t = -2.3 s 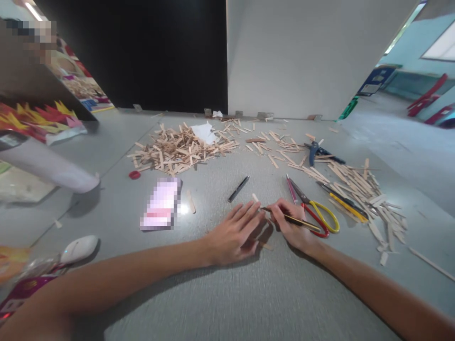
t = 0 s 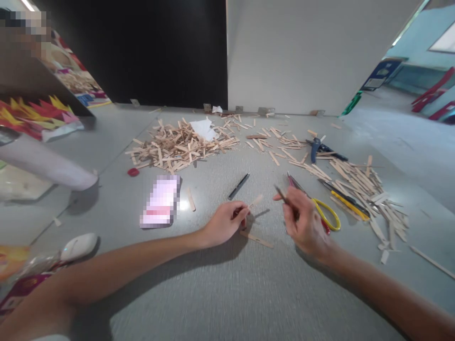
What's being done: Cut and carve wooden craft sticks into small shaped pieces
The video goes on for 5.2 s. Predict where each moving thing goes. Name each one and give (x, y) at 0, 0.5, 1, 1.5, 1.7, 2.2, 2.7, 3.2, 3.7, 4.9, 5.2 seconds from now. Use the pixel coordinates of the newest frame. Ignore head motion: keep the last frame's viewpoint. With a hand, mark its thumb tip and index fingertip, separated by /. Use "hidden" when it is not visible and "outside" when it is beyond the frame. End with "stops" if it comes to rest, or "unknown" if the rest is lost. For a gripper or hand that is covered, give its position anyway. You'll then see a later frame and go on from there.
yellow and black pencil: (288, 203) (274, 219) (275, 220) (283, 213) (293, 207) (307, 226) (313, 218) (290, 210) (287, 215) stops
pale wooden craft stick: (252, 205) (256, 217) (257, 217) (256, 212) (254, 214) (256, 215) (259, 210) (259, 212) stops
left hand: (253, 207)/(248, 221) (252, 217)/(249, 229) (252, 217)/(248, 229) (252, 211)/(253, 219) (256, 215)/(255, 206) (247, 223)/(255, 231) (240, 220)/(259, 221) (251, 227)/(262, 218) stops
right hand: (284, 205)/(278, 189) (282, 222)/(264, 214) (283, 222)/(268, 216) (283, 216)/(269, 202) (292, 215)/(280, 201) (291, 211)/(286, 215) (288, 204)/(290, 219) (263, 199)/(269, 208) (260, 205)/(270, 218) stops

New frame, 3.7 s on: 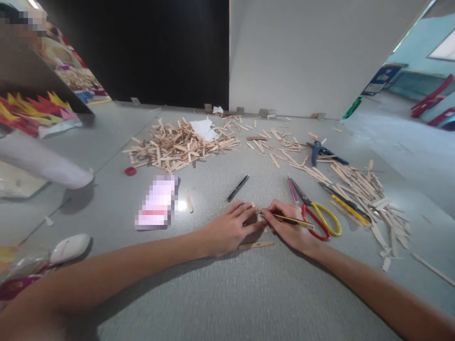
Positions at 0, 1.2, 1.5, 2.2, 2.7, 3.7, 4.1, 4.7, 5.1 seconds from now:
yellow and black pencil: (287, 219) (284, 218) (283, 218) (283, 219) (284, 220) (283, 222) (283, 223) (283, 227) (283, 229)
left hand: (247, 233)/(263, 223) (248, 235)/(264, 222) (248, 234)/(263, 223) (257, 240)/(267, 226) (256, 240)/(266, 226) (257, 243)/(269, 225) (258, 244)/(268, 225) (256, 244)/(268, 225) (254, 244)/(264, 225)

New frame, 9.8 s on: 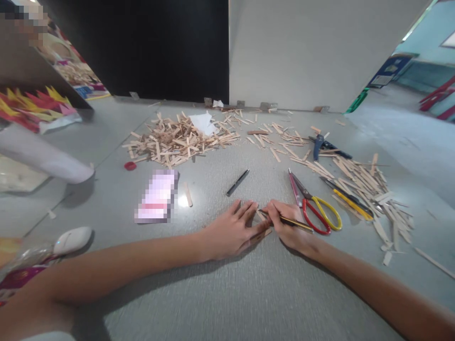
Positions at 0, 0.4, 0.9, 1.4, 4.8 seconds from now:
yellow and black pencil: (286, 219) (285, 218) (283, 218) (285, 222) (285, 236)

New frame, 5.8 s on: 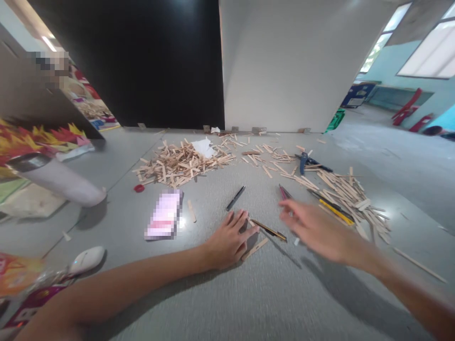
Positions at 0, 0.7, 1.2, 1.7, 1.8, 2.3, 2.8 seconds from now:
yellow and black pencil: (269, 230) (278, 212) (264, 223) stops
pale wooden craft stick: (252, 225) (247, 219) (246, 224) (245, 211) (245, 207) (257, 188) (277, 214)
scissors with red and yellow handles: (291, 201) (291, 201) (301, 213) (310, 206) (312, 205) (309, 213) hidden
slim dark red pen: (283, 194) (283, 194) (283, 194) (287, 201) (288, 202) (269, 199) (269, 199)
left hand: (246, 242)/(258, 228) (240, 233)/(246, 230) (226, 225)/(235, 227) (224, 222)/(237, 216) (230, 216)/(239, 214) (241, 194)/(241, 205) (260, 221)/(257, 235)

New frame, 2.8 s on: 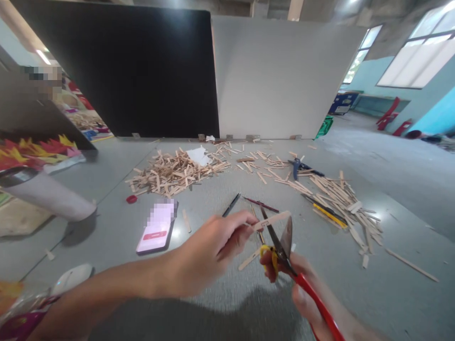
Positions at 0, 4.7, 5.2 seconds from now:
pale wooden craft stick: (270, 221) (235, 203) (237, 205)
scissors with red and yellow handles: (286, 263) (308, 220) (308, 220)
left hand: (254, 228)/(252, 243) (230, 211)/(230, 219) (231, 212)/(231, 220)

